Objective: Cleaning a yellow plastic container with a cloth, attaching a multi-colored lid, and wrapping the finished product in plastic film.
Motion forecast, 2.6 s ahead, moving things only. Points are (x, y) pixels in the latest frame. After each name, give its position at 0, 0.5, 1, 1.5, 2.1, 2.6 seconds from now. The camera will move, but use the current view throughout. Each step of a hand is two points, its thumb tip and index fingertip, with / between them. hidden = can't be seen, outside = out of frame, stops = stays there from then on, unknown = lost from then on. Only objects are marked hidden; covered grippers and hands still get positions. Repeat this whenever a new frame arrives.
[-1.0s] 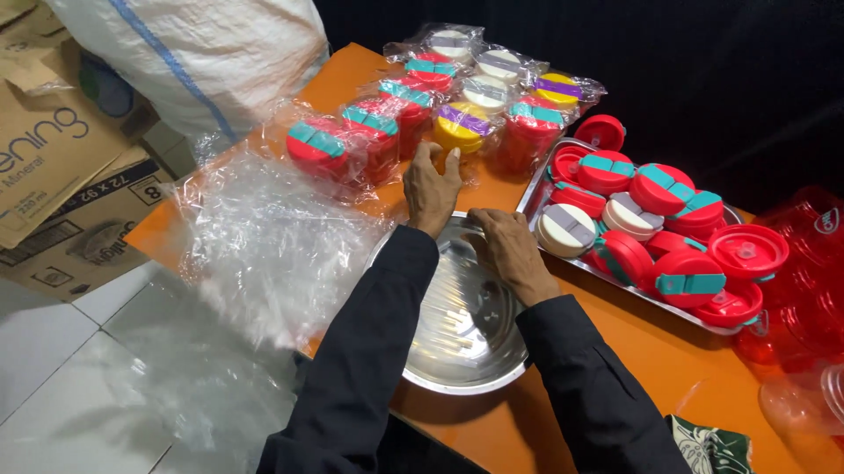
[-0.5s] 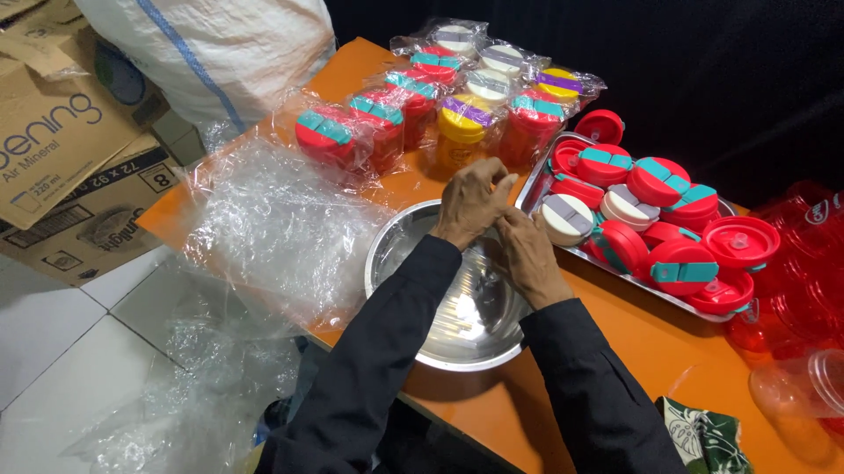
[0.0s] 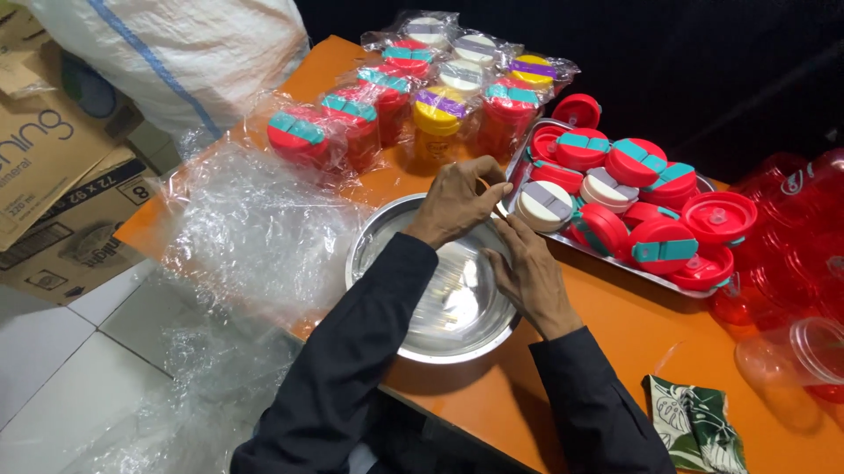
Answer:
left hand: (507, 186)/(506, 184) (610, 207)/(605, 203) (492, 249)/(489, 218) (350, 235)/(357, 229) (350, 227)/(360, 213) (366, 230)/(371, 215)
right hand: (487, 250)/(493, 221) (389, 289)/(383, 253) (349, 258)/(352, 233) (370, 229)/(370, 207) (468, 242)/(474, 217) (522, 286)/(533, 263)

